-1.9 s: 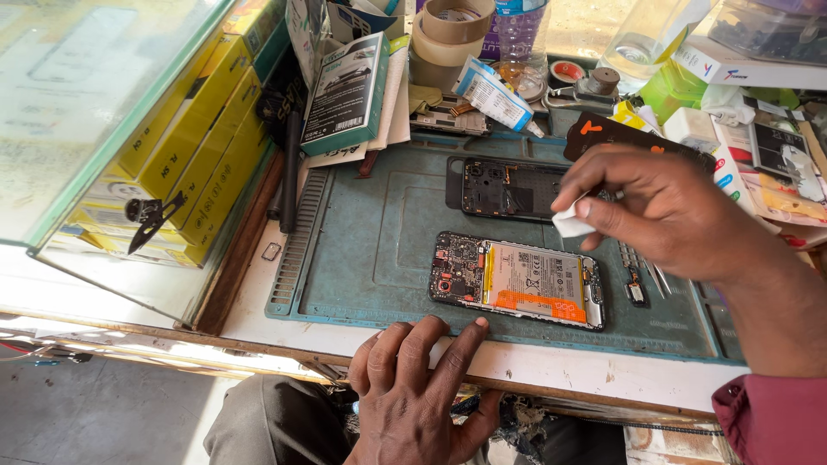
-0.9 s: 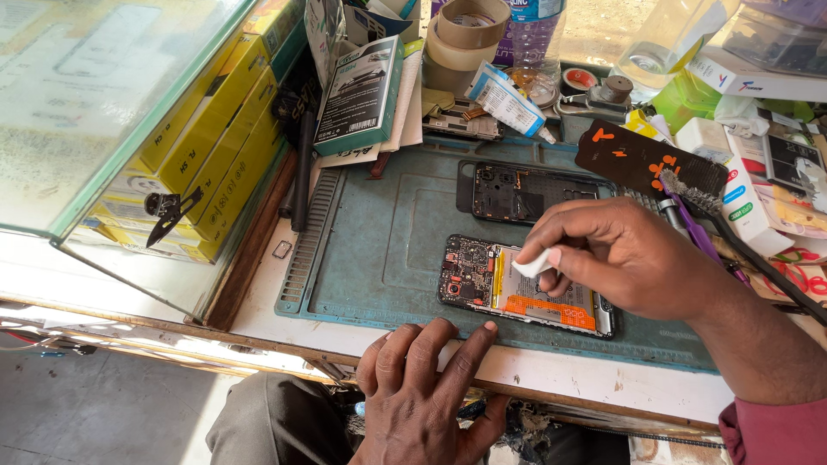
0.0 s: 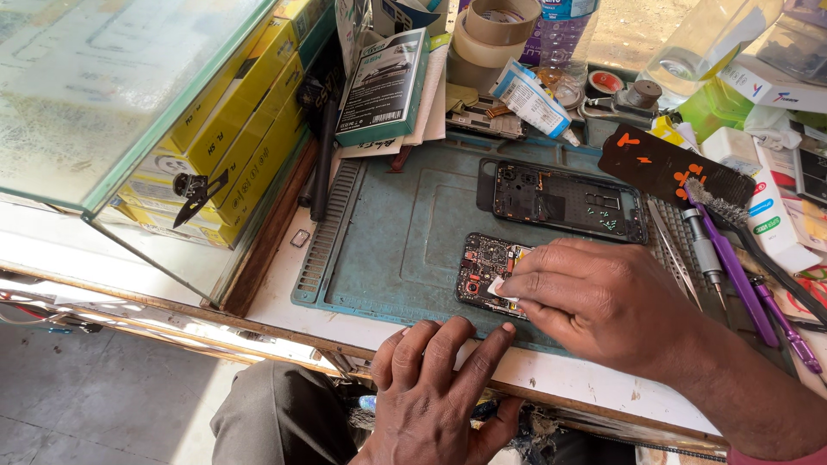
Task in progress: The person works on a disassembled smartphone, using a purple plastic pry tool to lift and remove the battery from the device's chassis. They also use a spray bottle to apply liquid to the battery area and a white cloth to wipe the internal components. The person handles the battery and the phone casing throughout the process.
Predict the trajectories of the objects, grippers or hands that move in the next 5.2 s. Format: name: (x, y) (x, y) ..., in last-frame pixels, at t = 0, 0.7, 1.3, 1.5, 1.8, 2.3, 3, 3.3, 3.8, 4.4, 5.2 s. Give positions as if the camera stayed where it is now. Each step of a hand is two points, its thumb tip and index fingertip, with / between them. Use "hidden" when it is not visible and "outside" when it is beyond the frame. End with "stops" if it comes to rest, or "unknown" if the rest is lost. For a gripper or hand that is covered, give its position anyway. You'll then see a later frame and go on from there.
left hand: (515, 407)/(505, 332) (512, 415)/(503, 330) (520, 437)/(514, 328) (530, 447)/(520, 329) (538, 444)/(523, 334) (519, 400)/(523, 330) (528, 405)/(523, 331) (534, 403)/(523, 328) (549, 438)/(522, 330) (556, 459)/(523, 331) outside/(521, 332)
right hand: (523, 308)/(512, 288) (531, 316)/(512, 295) (542, 300)/(503, 290) (549, 300)/(506, 292) (550, 302)/(505, 295) (548, 306)/(508, 297) (549, 306)/(507, 296) (548, 307)/(506, 298) stops

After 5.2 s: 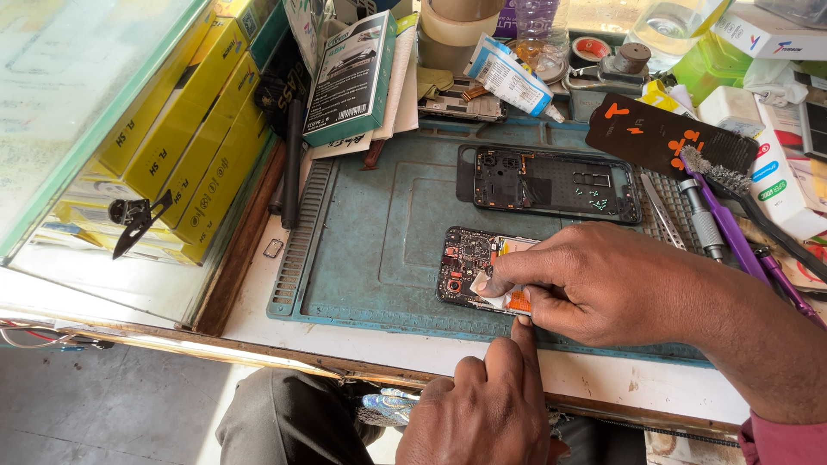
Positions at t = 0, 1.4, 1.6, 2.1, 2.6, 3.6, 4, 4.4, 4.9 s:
left hand: (553, 464)/(509, 325) (527, 410)/(514, 329) (514, 398)/(513, 328) (527, 405)/(511, 326) (520, 408)/(515, 327) (527, 415)/(511, 328) (545, 445)/(513, 324) (550, 451)/(510, 323) (552, 459)/(512, 323)

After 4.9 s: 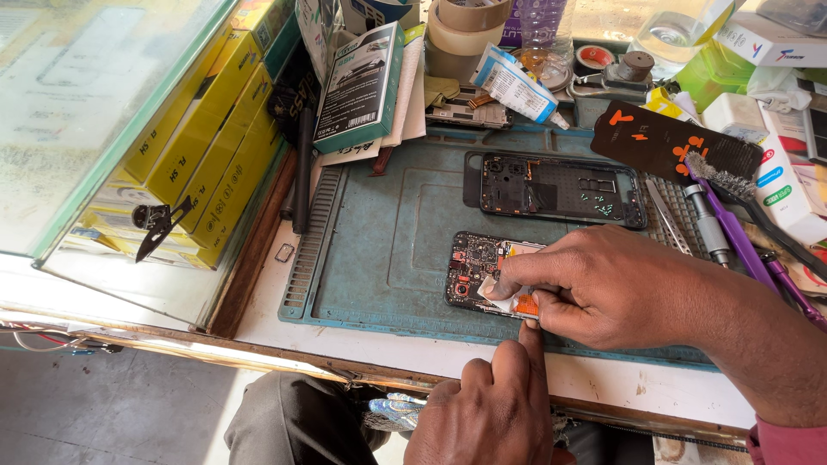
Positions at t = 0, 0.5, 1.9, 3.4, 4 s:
left hand: (559, 460)/(517, 325) (558, 456)/(517, 325) (561, 455)/(516, 327) (539, 416)/(517, 324) (540, 423)/(518, 327)

